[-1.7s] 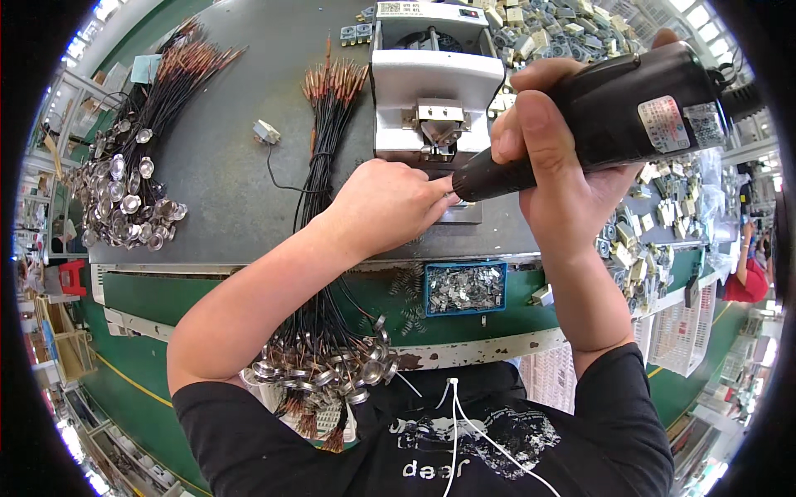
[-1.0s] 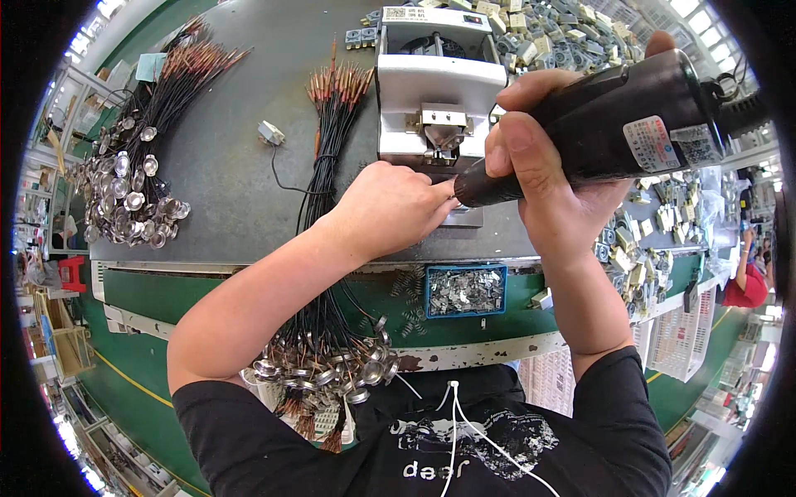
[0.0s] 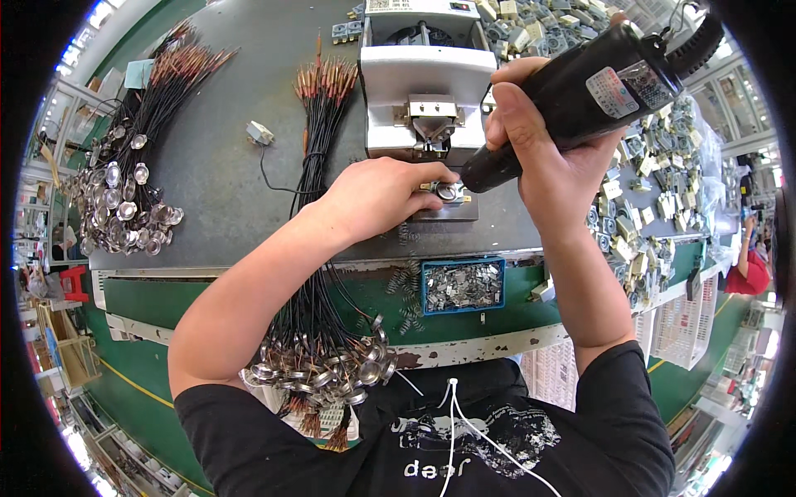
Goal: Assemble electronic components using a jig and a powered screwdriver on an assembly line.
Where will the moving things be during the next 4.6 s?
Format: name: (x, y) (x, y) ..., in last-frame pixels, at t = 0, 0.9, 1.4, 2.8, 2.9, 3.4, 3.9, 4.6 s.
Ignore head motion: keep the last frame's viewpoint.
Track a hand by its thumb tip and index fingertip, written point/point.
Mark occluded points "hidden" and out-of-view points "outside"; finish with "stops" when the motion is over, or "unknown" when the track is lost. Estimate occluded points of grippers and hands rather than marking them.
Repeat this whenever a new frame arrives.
black electric screwdriver: (575, 102) (562, 104) (606, 124) (474, 30) (477, 34) (591, 94) (556, 84) (499, 78)
left hand: (436, 203)/(440, 180) (437, 208)/(429, 190) (441, 278)/(445, 272) (420, 208)/(416, 200) (418, 202)/(413, 196) (426, 210)/(425, 199) (423, 210)/(425, 201) (433, 204)/(421, 186)
right hand: (496, 90)/(510, 74) (458, 123)/(470, 103) (573, 82)/(579, 51) (397, 13)/outside (398, 19)/outside (484, 81)/(486, 68) (444, 88)/(459, 74) (397, 122)/(412, 100)

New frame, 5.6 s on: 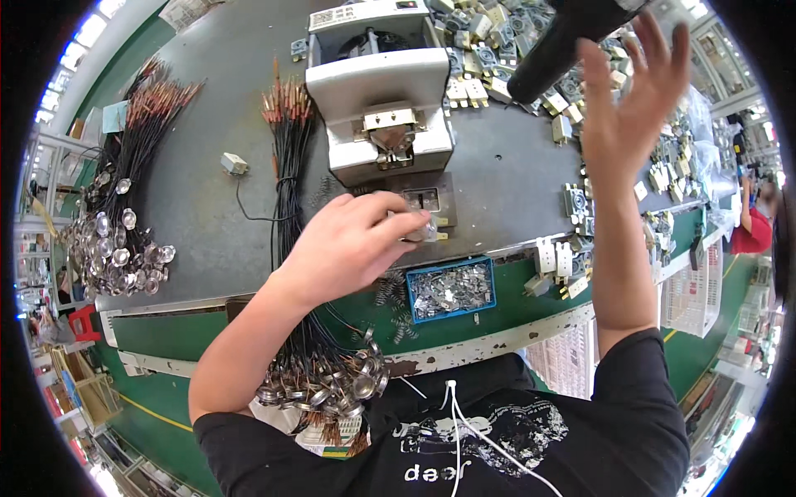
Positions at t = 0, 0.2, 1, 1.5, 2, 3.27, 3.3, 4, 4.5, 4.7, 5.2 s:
black electric screwdriver: (572, 35) (523, 53) stops
grey and cream thermostat switch block: (423, 229) (177, 142) (214, 196) stops
grey and cream thermostat switch block: hidden hidden (541, 161) (428, 194) (419, 197) (428, 197) stops
black wire with round metal cap: hidden hidden hidden hidden hidden (393, 272) (396, 261) (437, 247) (444, 261) (448, 256) (464, 210)
small coil spring: hidden hidden hidden (295, 195) (314, 197) hidden hidden (409, 189) hidden hidden hidden
left hand: (399, 242)/(415, 215) (181, 164)/(173, 149) (313, 207)/(308, 200) (279, 199)/(278, 182) (297, 208)/(298, 191) (316, 293)/(320, 282) (313, 277)/(315, 265) (392, 200)/(397, 185) (418, 208)/(415, 198) (420, 221)/(416, 203) (396, 252)/(406, 235)
right hand: (584, 45)/(644, 24) (567, 117)/(578, 103) (548, 181)/(543, 150) (448, 226)/(425, 198) (439, 215)/(427, 201) (402, 304)/(377, 281) (414, 293)/(390, 266) (452, 266)/(437, 244) (454, 274)/(445, 252) (464, 269)/(452, 248) (463, 223)/(450, 198)

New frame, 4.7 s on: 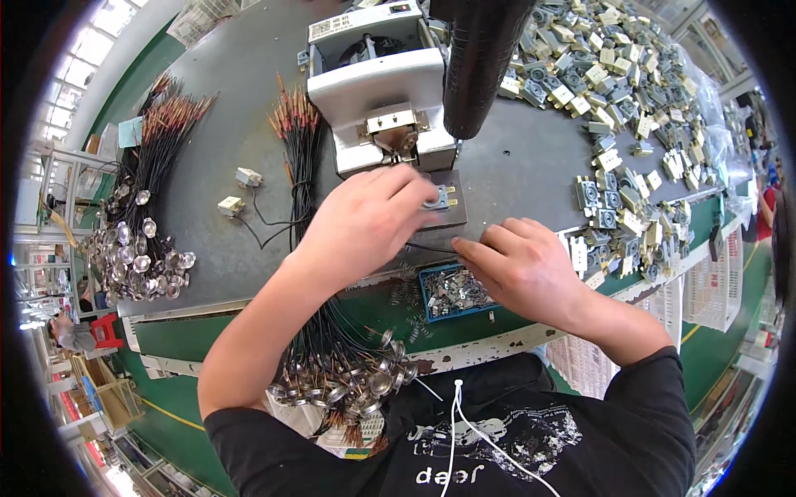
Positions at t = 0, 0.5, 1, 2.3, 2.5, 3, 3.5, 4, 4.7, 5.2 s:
black electric screwdriver: (481, 52) (481, 52) (481, 52) (481, 52) (481, 52) (481, 52) (481, 52) (586, 72) (480, 18) (408, 39)
black wire with round metal cap: (456, 253) (458, 209) (435, 232) (436, 280) (432, 282) (431, 286) (424, 198) (434, 196) stops
left hand: (426, 221)/(422, 203) (404, 251)/(413, 234) (396, 253)/(400, 241) (419, 293)/(438, 266) (421, 293)/(439, 266) (421, 300)/(441, 269) (418, 212)/(431, 182) stops
right hand: (474, 265)/(460, 246) (466, 219)/(452, 196) (449, 242)/(429, 221) (446, 193)/(435, 176) (447, 203)/(437, 191) (466, 223)/(454, 181) (580, 61)/outside outside (332, 39)/outside (305, 33)/outside

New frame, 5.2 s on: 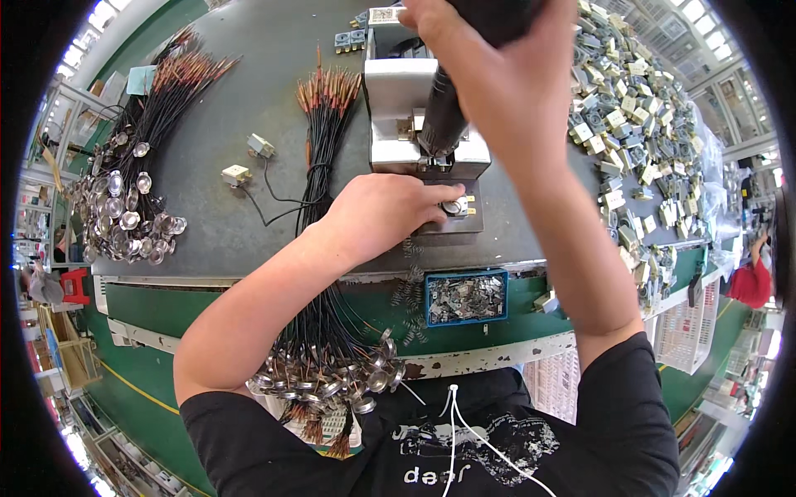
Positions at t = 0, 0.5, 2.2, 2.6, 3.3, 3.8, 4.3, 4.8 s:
black electric screwdriver: (470, 50) (480, 47) (569, 122) (573, 123) (558, 67) (516, 42) (570, 85) (592, 117)
left hand: (434, 218)/(448, 192) (434, 219)/(450, 192) (436, 219)/(444, 192) (428, 218)/(433, 196) (449, 301)/(462, 294) (450, 291)/(463, 288) (424, 221)/(413, 211) (422, 221)/(424, 213)
right hand: (409, 14)/outside (400, 31)/outside (477, 126)/(491, 102) (478, 141)/(488, 94) (501, 55)/(520, 36) (429, 31)/(462, 3) (480, 61)/(488, 48) (502, 101)/(517, 78)

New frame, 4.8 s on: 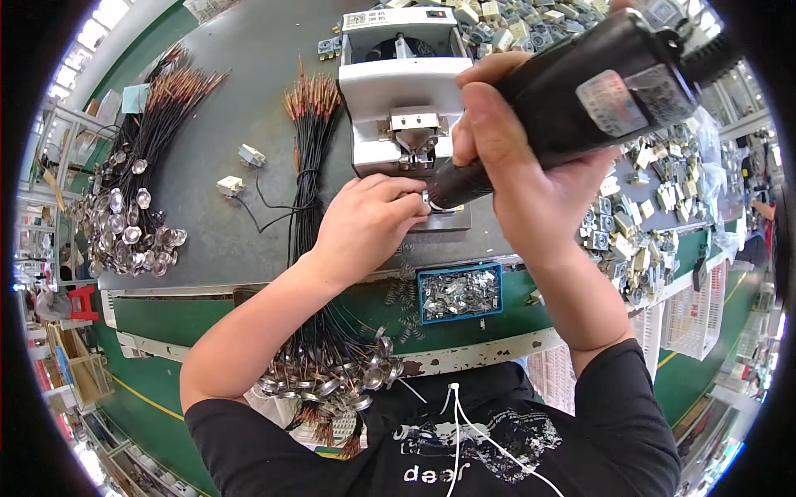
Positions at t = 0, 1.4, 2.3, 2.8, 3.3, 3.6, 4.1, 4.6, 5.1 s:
black electric screwdriver: (572, 102) (547, 79) (583, 96) (571, 103) (537, 100) (456, 73) (463, 90) (572, 65) (583, 46)
grey and cream thermostat switch block: (440, 204) (441, 201) (439, 201) (442, 203) (442, 203) (442, 203) (431, 208) (441, 227) (253, 138)
black wire with round metal cap: (437, 201) (441, 200) (435, 198) (440, 201) (438, 202) (442, 200) (437, 213) (431, 226) hidden
left hand: (415, 218)/(416, 211) (427, 219)/(411, 196) (439, 212)/(420, 194) (422, 220)/(418, 212) (417, 218)/(419, 212) (421, 216)/(415, 204) (427, 211)/(416, 194) (422, 242)/(441, 214) (223, 126)/(208, 105)
right hand: (473, 92)/(487, 68) (456, 67)/(459, 58) (512, 96)/outside (478, 100)/(603, 11) (438, 100)/(460, 58) (378, 123)/(399, 92) (377, 150)/(382, 121) (577, 42)/(610, 16) (567, 143)/(559, 117)

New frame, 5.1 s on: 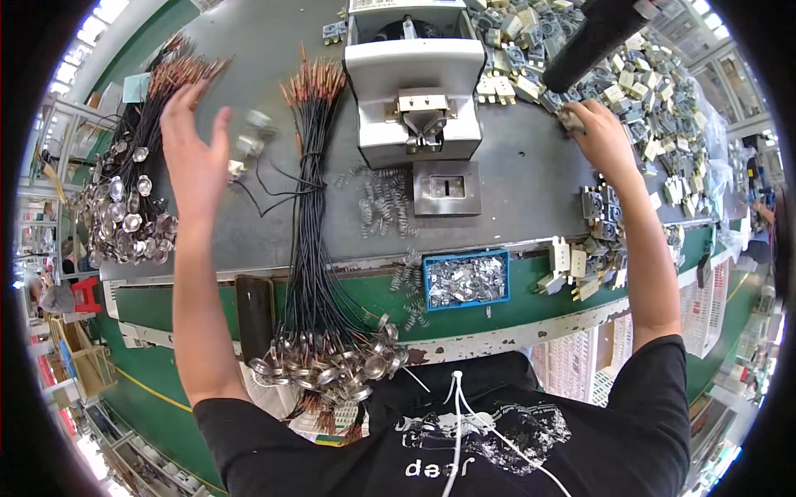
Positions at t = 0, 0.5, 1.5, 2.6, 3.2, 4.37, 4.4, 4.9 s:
grey and cream thermostat switch block: (259, 121) (284, 108) stops
grey and cream thermostat switch block: (571, 121) (493, 205) (440, 192) (449, 185) stops
small coil spring: hidden hidden (381, 170) (357, 160) (354, 152) stops
left hand: (229, 108)/(213, 86) (337, 184)/(338, 176) (365, 179)/(367, 165) (332, 182)/(338, 167) (314, 293)/(326, 274) (297, 277)/(297, 257) (297, 277)/(297, 256) (307, 298)/(329, 281)
right hand: (577, 133)/(569, 107) (512, 194)/(479, 172) (456, 206)/(450, 175) (357, 308)/(341, 297) (390, 303)/(364, 299) (346, 279)/(328, 274) (346, 280)/(328, 274) (374, 269)/(351, 270)

